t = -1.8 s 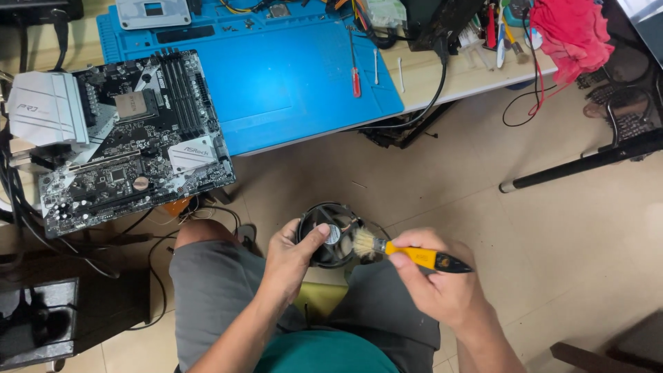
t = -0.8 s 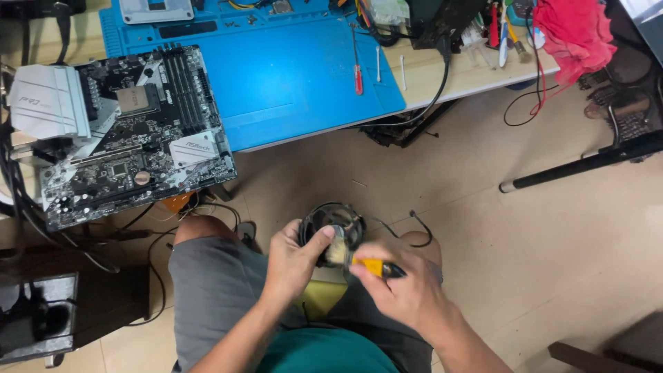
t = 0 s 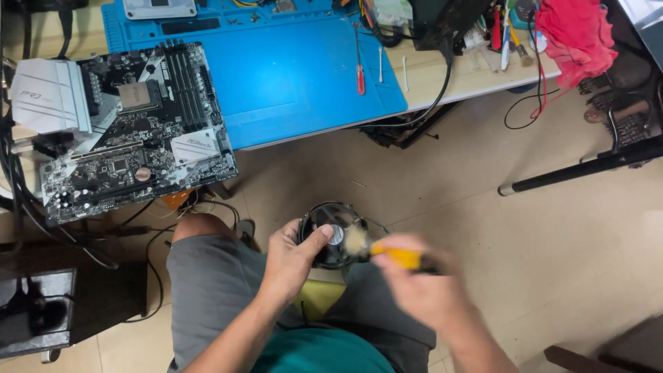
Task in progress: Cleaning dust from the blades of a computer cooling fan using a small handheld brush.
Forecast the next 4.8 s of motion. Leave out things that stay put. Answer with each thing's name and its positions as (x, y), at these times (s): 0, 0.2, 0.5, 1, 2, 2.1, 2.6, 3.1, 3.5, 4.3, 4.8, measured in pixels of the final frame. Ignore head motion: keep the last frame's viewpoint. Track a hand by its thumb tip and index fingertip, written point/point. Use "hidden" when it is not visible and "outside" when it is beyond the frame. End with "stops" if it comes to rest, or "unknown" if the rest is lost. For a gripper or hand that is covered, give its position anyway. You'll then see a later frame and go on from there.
yellow and black paintbrush: (396, 255) (428, 236) (411, 239) (373, 250) (374, 254) (391, 240) (367, 247) (372, 251) (387, 238) (420, 254) (384, 258)
right hand: (378, 252)/(381, 244) (408, 239)/(410, 227) (399, 239)/(398, 231) (368, 245)/(368, 241) (369, 249)/(371, 244) (375, 243)/(375, 239) (357, 249)/(357, 242) (358, 253)/(359, 248) (374, 245)/(376, 242) (407, 253)/(409, 241) (374, 266)/(379, 254)

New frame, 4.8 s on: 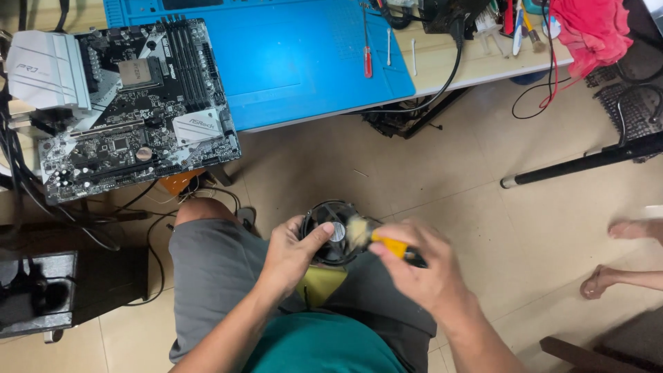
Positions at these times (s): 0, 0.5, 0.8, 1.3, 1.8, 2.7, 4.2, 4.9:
round black cooling fan: (335, 232) (334, 233) (332, 230) (337, 232) (321, 226) (329, 229) (323, 232) (328, 229)
yellow and black paintbrush: (387, 245) (375, 260) (380, 246) (371, 236) (426, 215) (365, 230) (358, 251) (374, 251)
left hand: (331, 225)/(326, 232) (331, 225)/(318, 237) (329, 223)/(317, 236) (336, 228)/(322, 235) (319, 221)/(311, 230) (328, 222)/(318, 230) (314, 218)/(316, 221) (315, 215)/(319, 219)
right hand: (377, 252)/(383, 240) (368, 256)/(374, 245) (369, 249)/(376, 238) (360, 244)/(363, 240) (393, 220)/(393, 216) (357, 233)/(361, 230) (355, 250)/(356, 241) (364, 248)/(368, 238)

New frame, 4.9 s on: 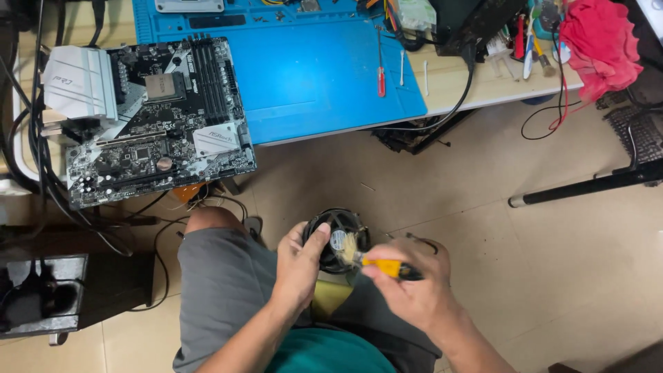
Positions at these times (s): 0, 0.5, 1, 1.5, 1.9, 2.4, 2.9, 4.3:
round black cooling fan: (336, 240) (333, 242) (331, 236) (330, 240) (326, 239) (331, 244) (332, 242) (338, 254)
yellow and black paintbrush: (382, 265) (379, 244) (413, 245) (413, 235) (406, 243) (373, 272) (411, 254) (437, 228)
left hand: (324, 226)/(327, 231) (322, 228)/(325, 233) (324, 231)/(323, 225) (319, 233)/(321, 227) (316, 233)/(317, 229) (322, 236)/(318, 237) (323, 235)/(319, 238) (332, 243)/(334, 238)
right hand: (372, 261)/(376, 252) (372, 246)/(371, 243) (401, 249)/(401, 237) (401, 237)/(397, 230) (397, 247)/(392, 240) (357, 273)/(362, 264) (386, 258)/(387, 250) (416, 233)/(419, 222)

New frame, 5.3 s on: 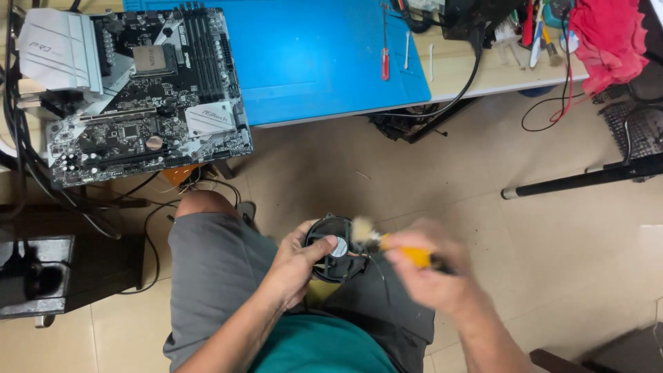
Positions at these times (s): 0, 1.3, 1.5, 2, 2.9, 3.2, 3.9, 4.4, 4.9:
round black cooling fan: (336, 249) (348, 241) (343, 248) (333, 242) (339, 247) (334, 233) (331, 232) (336, 229) (338, 230)
yellow and black paintbrush: (406, 252) (393, 228) (388, 229) (400, 254) (448, 250) (378, 308) (390, 309) (368, 328) (396, 280)
left hand: (338, 240)/(336, 227) (326, 232)/(346, 219) (321, 223)/(354, 213) (311, 211)/(349, 209) (318, 212)/(358, 211) (303, 203)/(353, 201) (299, 199)/(347, 214) (297, 202)/(353, 212) (316, 223)/(332, 205)
right hand: (384, 245)/(383, 237) (379, 228)/(374, 218) (384, 227)/(378, 214) (382, 247)/(381, 239) (425, 244)/(420, 234) (364, 301)/(357, 292) (374, 316)/(368, 296) (358, 330)/(349, 310) (371, 282)/(379, 264)

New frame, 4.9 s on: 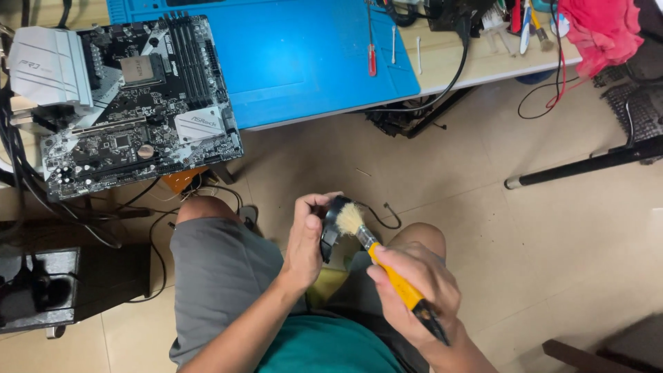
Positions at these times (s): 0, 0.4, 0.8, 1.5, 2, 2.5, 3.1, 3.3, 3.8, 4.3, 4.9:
round black cooling fan: (336, 228) (338, 239) (352, 233) (345, 228) (339, 225) (344, 229) (352, 228) (349, 228) (342, 233) (331, 222) (327, 217)
yellow and black paintbrush: (394, 275) (398, 241) (395, 279) (395, 251) (394, 229) (411, 230) (398, 248) (431, 237) (452, 241) (385, 258) (372, 271)
left hand: (313, 222)/(329, 203) (350, 252)/(353, 193) (364, 267)/(351, 200) (365, 258)/(343, 199) (365, 256)/(337, 198) (366, 254)/(337, 197) (369, 257)/(344, 202) (371, 259)/(349, 204) (353, 254)/(345, 210) (321, 202)/(338, 198) (314, 190)/(344, 201)
right hand: (368, 278)/(376, 260) (385, 238)/(386, 225) (388, 265)/(386, 254) (384, 241)/(396, 231) (381, 231)/(393, 223) (385, 232)/(395, 226) (384, 240)/(390, 229) (400, 233)/(401, 223) (433, 237)/(420, 237) (371, 251)/(370, 254) (360, 263)/(361, 263)

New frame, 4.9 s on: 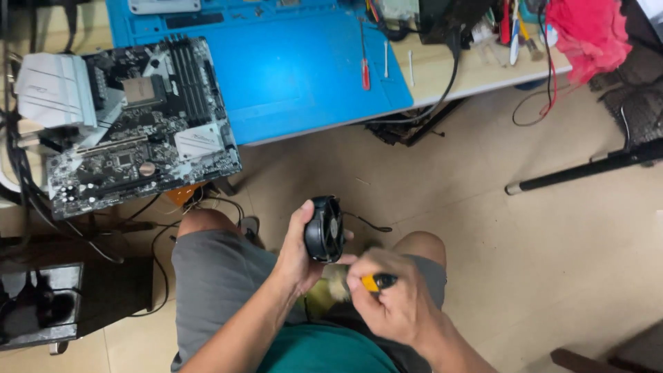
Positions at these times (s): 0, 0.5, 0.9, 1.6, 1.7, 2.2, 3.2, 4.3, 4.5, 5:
round black cooling fan: (324, 229) (319, 228) (311, 230) (315, 227) (316, 226) (318, 234) (322, 239) (335, 241) (337, 245) (343, 247)
yellow and black paintbrush: (367, 283) (362, 283) (373, 277) (415, 273) (412, 273) (385, 282) (396, 304) (383, 302) (408, 304) (360, 304)
left hand: (311, 203)/(341, 213) (291, 201)/(336, 215) (279, 210)/(313, 214) (279, 211)/(315, 198) (277, 211)/(318, 193) (281, 215)/(329, 199) (295, 232)/(329, 199) (305, 218)/(351, 206) (308, 213)/(359, 211) (315, 216)/(367, 216)
right hand: (355, 276)/(357, 275) (356, 276)/(351, 263) (361, 272)/(361, 256) (405, 264)/(398, 255) (404, 266)/(401, 255) (375, 276)/(374, 262) (373, 298)/(378, 283) (364, 291)/(363, 283) (386, 295)/(388, 285) (350, 303)/(350, 285)

